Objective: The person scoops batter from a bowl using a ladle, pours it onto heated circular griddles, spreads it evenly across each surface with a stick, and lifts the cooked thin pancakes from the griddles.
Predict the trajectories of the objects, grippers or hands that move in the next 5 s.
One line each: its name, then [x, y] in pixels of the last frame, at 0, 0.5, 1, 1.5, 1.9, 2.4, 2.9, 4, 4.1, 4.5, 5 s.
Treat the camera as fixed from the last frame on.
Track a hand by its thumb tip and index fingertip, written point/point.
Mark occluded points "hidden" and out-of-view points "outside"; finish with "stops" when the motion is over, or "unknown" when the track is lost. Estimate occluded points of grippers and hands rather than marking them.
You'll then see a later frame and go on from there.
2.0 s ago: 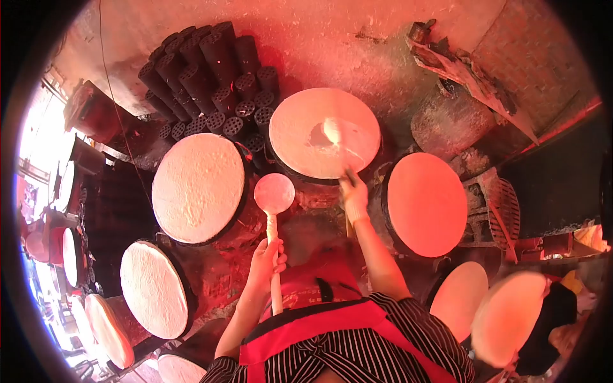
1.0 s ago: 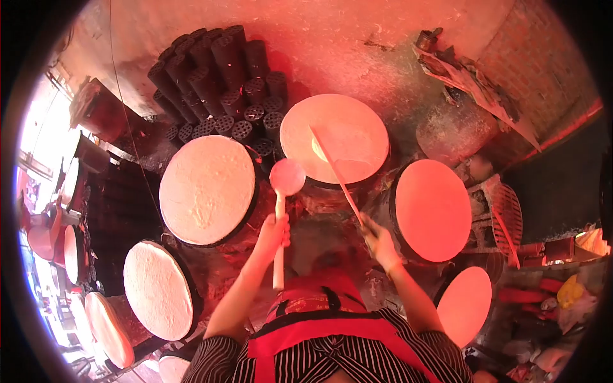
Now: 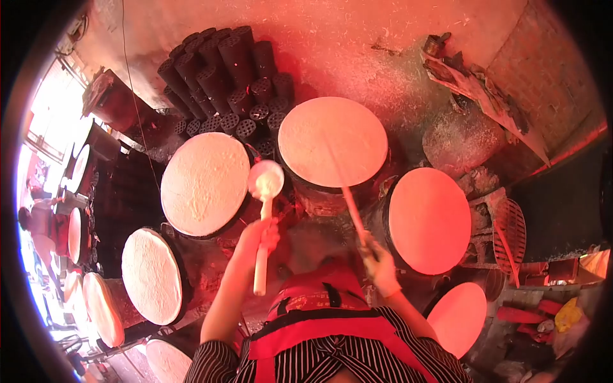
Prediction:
metal ladle with wooden handle: [266, 208] [280, 243] [271, 235] [230, 250] [163, 297] [181, 356] outside outside outside outside outside
long flat wooden spreading stick: [349, 199] [383, 202] [382, 222] [312, 201] [170, 190] [114, 248] [104, 240] [106, 353] [114, 356] outside outside
thin round pancake: [151, 277] [151, 277] [151, 277] [151, 277] [151, 277] [151, 277] [151, 277] [89, 323] [93, 323] [98, 326] [98, 326]
left hand: [270, 218]/[273, 221] [284, 251]/[287, 253] [274, 245]/[278, 247] [232, 262]/[239, 262] [173, 303]/[174, 302] [188, 359]/[187, 354] outside outside outside outside outside
right hand: [363, 247]/[364, 237] [411, 245]/[410, 234] [394, 258]/[389, 248] [322, 252]/[330, 232] [214, 219]/[219, 215] [142, 234]/[146, 231] [125, 239]/[130, 234] [90, 332]/[90, 331] [99, 335]/[99, 334] [130, 379]/[129, 380] outside

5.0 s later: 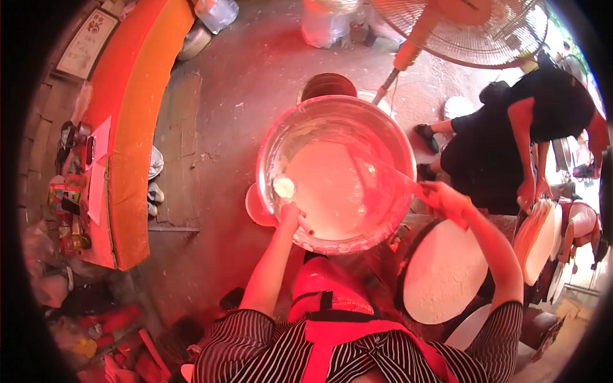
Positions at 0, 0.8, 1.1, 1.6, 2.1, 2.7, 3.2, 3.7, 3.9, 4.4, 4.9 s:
metal ladle with wooden handle: [286, 195] [346, 164] [332, 170] [349, 196] [277, 334] [336, 279] outside [472, 382] [481, 378] [478, 375] [457, 374]
long flat wooden spreading stick: [397, 175] [383, 214] [363, 215] [367, 253] [402, 294] [433, 345] outside outside [455, 382] outside [474, 363]
left hand: [296, 199]/[296, 200] [345, 167]/[343, 165] [326, 176]/[326, 175] [355, 202]/[350, 207] [302, 339]/[308, 327] [335, 279]/[328, 284] outside outside/[469, 381] [476, 382]/[477, 376] [477, 378]/[470, 374] [448, 379]/outside
right hand: [426, 183]/[420, 196] [387, 263]/[386, 254] [371, 248]/[372, 238] [374, 295]/[382, 274] [379, 334]/[398, 341] [391, 378]/[407, 376] outside outside outside outside [468, 367]/[471, 363]

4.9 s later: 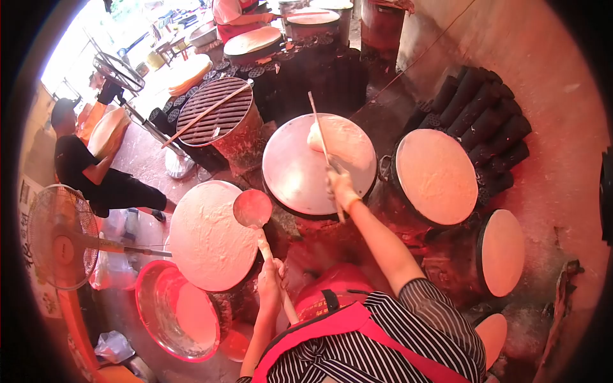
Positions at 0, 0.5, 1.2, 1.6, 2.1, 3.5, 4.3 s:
metal ladle with wooden handle: [262, 239] [263, 242] [301, 246] [308, 249] [286, 221] [227, 319] [260, 309]
long flat wooden spreading stick: [326, 156] [320, 164] [331, 171] [338, 158] [332, 161] [269, 198] [328, 223]
left hand: [268, 256]/[280, 269] [264, 264]/[278, 273] [310, 261]/[332, 262] [321, 258]/[335, 256] [295, 237]/[304, 238] [240, 335]/[241, 332] [272, 326]/[273, 322]
right hand: [330, 167]/[329, 160] [320, 183]/[324, 173] [351, 187]/[344, 181] [356, 168]/[349, 165] [363, 166]/[353, 164] [267, 211]/[266, 213] [338, 242]/[335, 234]

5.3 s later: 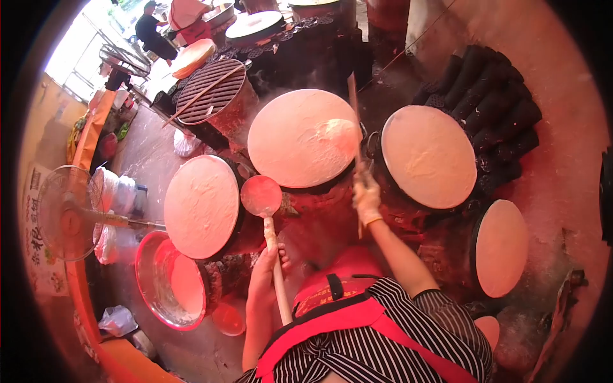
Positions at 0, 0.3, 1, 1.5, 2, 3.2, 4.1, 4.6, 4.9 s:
metal ladle with wooden handle: [269, 228] [268, 228] [266, 185] [248, 200] [236, 255] [312, 173] [135, 187] [144, 166] [216, 142]
long flat wooden spreading stick: [357, 148] [350, 155] [345, 175] [328, 169] [278, 208] [514, 60] [207, 49] [238, 66] [382, 104]
thin round pancake: [428, 156] [428, 156] [428, 156] [428, 156] [428, 156] [488, 122] [179, 79] [210, 90] [210, 90]
left hand: [274, 246]/[282, 246] [277, 245]/[279, 246] [275, 192]/[274, 196] [253, 208]/[254, 210] [242, 262]/[239, 266] [303, 189]/[315, 185] [137, 192]/[139, 193] [145, 173]/[150, 174] [218, 153]/[219, 155]
right hand: [356, 173]/[359, 165] [351, 177]/[354, 165] [349, 205]/[351, 195] [336, 187]/[336, 179] [303, 247]/[306, 231] [493, 94]/[495, 100] [196, 56]/[197, 61] [231, 76]/[233, 83] [381, 137]/[379, 143]

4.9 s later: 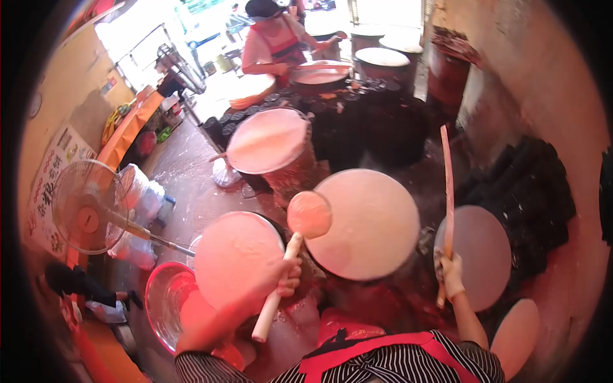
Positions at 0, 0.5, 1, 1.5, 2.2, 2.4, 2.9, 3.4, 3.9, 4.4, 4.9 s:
metal ladle with wooden handle: [295, 245] [532, 276] [512, 258] [503, 259] [434, 313] [431, 315] [446, 334] [448, 340] [451, 334] [417, 327] [325, 340]
long flat wooden spreading stick: [449, 215] [543, 282] [512, 296] [501, 298] [493, 285] [491, 281] [500, 286] [509, 280] [499, 295] [473, 324] [430, 252]
left hand: [296, 260]/[297, 261] [518, 287]/[520, 279] [506, 269]/[504, 265] [498, 274]/[494, 277] [418, 318]/[427, 341] [425, 326]/[429, 342] [446, 342]/[449, 350] [452, 348]/[453, 347] [452, 341]/[452, 346] [413, 340]/[411, 348] [316, 353]/[326, 363]
right hand: [441, 249]/[437, 253] [534, 327]/[541, 311] [500, 318]/[509, 308] [492, 313]/[496, 305] [488, 296]/[492, 287] [490, 298]/[491, 287] [503, 303]/[500, 293] [521, 296]/[515, 291] [512, 318]/[507, 312] [467, 360]/[470, 349] [421, 259]/[417, 257]

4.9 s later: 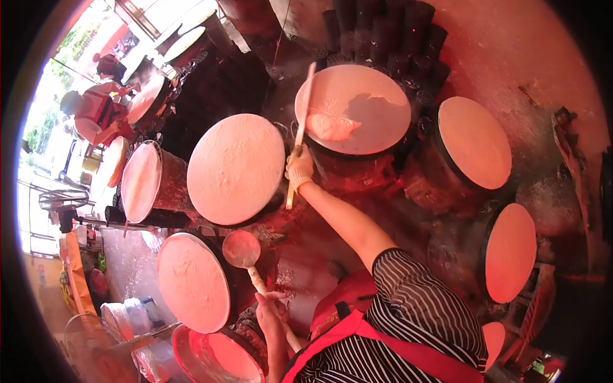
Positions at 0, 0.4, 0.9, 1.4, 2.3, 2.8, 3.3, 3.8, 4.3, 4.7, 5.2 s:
metal ladle with wooden handle: [255, 277] [276, 269] [339, 227] [373, 189] [334, 202] [334, 163] [350, 130] [326, 235] [265, 364] outside outside
long flat wooden spreading stick: [300, 134] [371, 161] [406, 145] [421, 109] [387, 146] [402, 152] [409, 123] [411, 134] [223, 309] [216, 353] [85, 260]
thin round pancake: [193, 282] [193, 282] [193, 282] [193, 282] [193, 282] [193, 282] [193, 282] [193, 282] [193, 282] [193, 287] [136, 246]
left hand: [257, 294]/[282, 297] [291, 285]/[303, 289] [336, 244]/[362, 251] [377, 206]/[370, 198] [350, 217]/[348, 221] [344, 172]/[342, 181] [354, 140]/[359, 144] [337, 242]/[338, 246] [273, 366]/[277, 364] outside outside
right hand: [297, 145]/[295, 148] [372, 176]/[371, 169] [418, 164]/[413, 156] [436, 122]/[428, 117] [391, 155]/[390, 146] [419, 177]/[416, 166] [419, 135]/[414, 129] [422, 159]/[419, 150] [257, 299]/[253, 293] [208, 328]/[207, 326] [93, 260]/[94, 258]

